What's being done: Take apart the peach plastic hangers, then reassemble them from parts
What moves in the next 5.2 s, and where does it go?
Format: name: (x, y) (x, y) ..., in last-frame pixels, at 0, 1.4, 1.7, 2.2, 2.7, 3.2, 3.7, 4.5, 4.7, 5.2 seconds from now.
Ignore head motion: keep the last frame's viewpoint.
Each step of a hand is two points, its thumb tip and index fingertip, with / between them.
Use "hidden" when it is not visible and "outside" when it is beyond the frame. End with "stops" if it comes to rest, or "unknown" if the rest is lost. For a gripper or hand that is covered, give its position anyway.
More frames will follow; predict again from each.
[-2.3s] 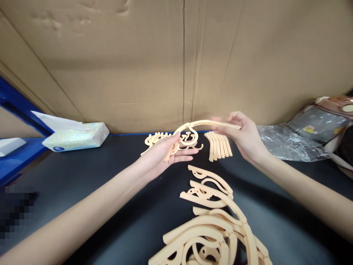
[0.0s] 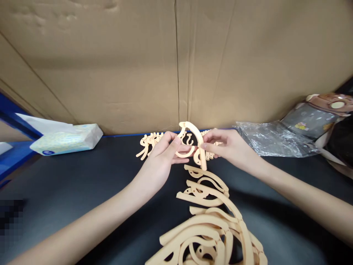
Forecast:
peach plastic hanger: (195, 135) (237, 135) (229, 135) (205, 122) (199, 138) (234, 126) (228, 136) (226, 143) stops
peach hanger hook: (185, 149) (184, 138) (181, 143) stops
peach hanger end piece: hidden hidden hidden (183, 139) (186, 148) (154, 131) (154, 138) (152, 143) stops
left hand: (182, 135)/(184, 144) (188, 139)/(181, 146) (195, 132)/(195, 142) (189, 132)/(191, 138) (191, 134)/(192, 151) (160, 131)/(161, 139) (160, 134)/(151, 141) (171, 138)/(165, 140) (200, 157)/(196, 153) (216, 162)/(210, 154)
right hand: (198, 147)/(201, 148) (220, 115)/(216, 123) (231, 105)/(227, 112) (220, 118)/(218, 116) (208, 144)/(206, 145) (232, 120)/(235, 126) (238, 142)/(230, 139) (230, 143)/(225, 138) (230, 146)/(224, 139) (230, 153)/(223, 143)

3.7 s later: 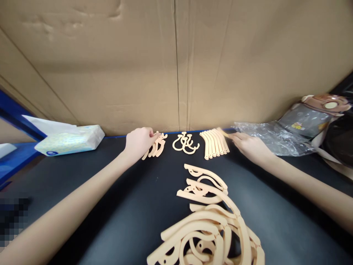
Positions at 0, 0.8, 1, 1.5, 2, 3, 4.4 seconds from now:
peach plastic hanger: (220, 220) (220, 220) (220, 220) (220, 220) (220, 220) (215, 185) (251, 143)
left hand: (160, 134)/(152, 142) (171, 138)/(165, 140) (200, 156)/(195, 152) (214, 161)/(209, 153) (207, 183)/(200, 177) (182, 189)/(174, 190) (160, 132)/(157, 137)
right hand: (236, 142)/(228, 139) (228, 142)/(223, 138) (228, 146)/(223, 139) (228, 152)/(222, 143) (229, 185)/(221, 179) (215, 184)/(215, 185) (209, 129)/(220, 137)

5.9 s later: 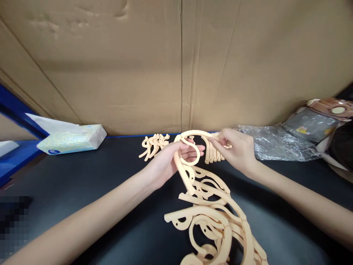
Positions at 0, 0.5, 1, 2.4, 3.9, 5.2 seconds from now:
peach plastic hanger: (186, 138) (183, 155) (187, 140) (200, 140) (219, 132) (213, 128)
peach hanger arm piece: hidden (207, 145) (235, 124) hidden (232, 148) (232, 148)
left hand: (190, 146)/(194, 143) (195, 152)/(200, 163) (194, 137)/(185, 154) (213, 128)/(201, 138) (189, 130)/(186, 140) (177, 134)/(178, 147)
right hand: (212, 138)/(226, 148) (210, 147)/(206, 145) (235, 122)/(234, 128) (214, 127)/(210, 145) (226, 116)/(226, 118) (208, 123)/(206, 133)

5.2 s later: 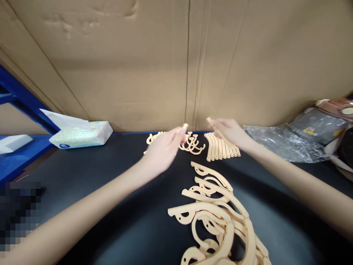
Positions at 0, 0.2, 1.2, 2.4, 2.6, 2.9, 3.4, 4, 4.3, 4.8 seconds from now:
peach plastic hanger: (216, 127) (227, 133) (230, 140) hidden hidden hidden hidden hidden hidden hidden
peach plastic hanger: (223, 216) (223, 216) (223, 216) (223, 220) (221, 219) (213, 183) (233, 167) (280, 146) (242, 145) (192, 137)
peach hanger end piece: (183, 130) (150, 136) (146, 145) (146, 145) (146, 145) (146, 145) (146, 145) (146, 145) hidden hidden
peach hanger end piece: hidden hidden hidden hidden hidden hidden (193, 143) (154, 134) (154, 137) (153, 143)
left hand: (181, 131)/(182, 144) (155, 129)/(154, 135) (209, 161)/(213, 156) (187, 226)/(185, 204) (184, 211)/(187, 197) (186, 143)/(187, 148) (198, 132)/(201, 142) (158, 132)/(155, 134) (175, 124)/(177, 132) (194, 143)/(197, 142)
right hand: (212, 121)/(210, 132) (221, 126)/(222, 125) (224, 152)/(215, 149) (212, 221)/(211, 210) (207, 210)/(206, 206) (202, 160)/(197, 159) (210, 136)/(204, 136) (232, 120)/(226, 121) (235, 120)/(237, 120) (219, 133)/(228, 129)

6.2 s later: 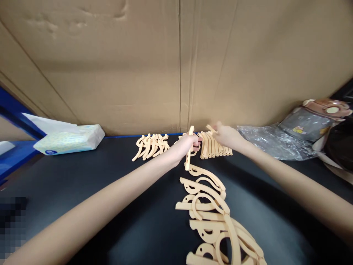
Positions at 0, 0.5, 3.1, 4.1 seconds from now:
peach plastic hanger: (190, 146) (196, 147) (197, 145) (195, 121)
peach hanger arm piece: (212, 131) (208, 138) (208, 144) (208, 144)
left hand: (201, 141)/(203, 140) (206, 143)/(211, 139) (208, 134)/(205, 133) (186, 122)/(187, 133)
right hand: (214, 134)/(214, 129) (210, 139)/(206, 133) (220, 141)/(224, 137) (205, 124)/(202, 121)

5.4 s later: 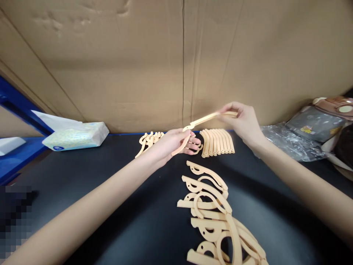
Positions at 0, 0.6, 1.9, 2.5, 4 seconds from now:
peach plastic hanger: (201, 121) (209, 144) (220, 141) hidden hidden
peach plastic hanger: (216, 176) (216, 176) (220, 176) (226, 158) (191, 119)
left hand: (192, 130)/(196, 137) (193, 132)/(192, 148) (198, 171)/(195, 166) (200, 130)/(203, 140) (190, 135)/(191, 135)
right hand: (218, 117)/(219, 113) (204, 130)/(202, 140) (217, 150)/(212, 149) (207, 133)/(208, 134) (223, 123)/(231, 118)

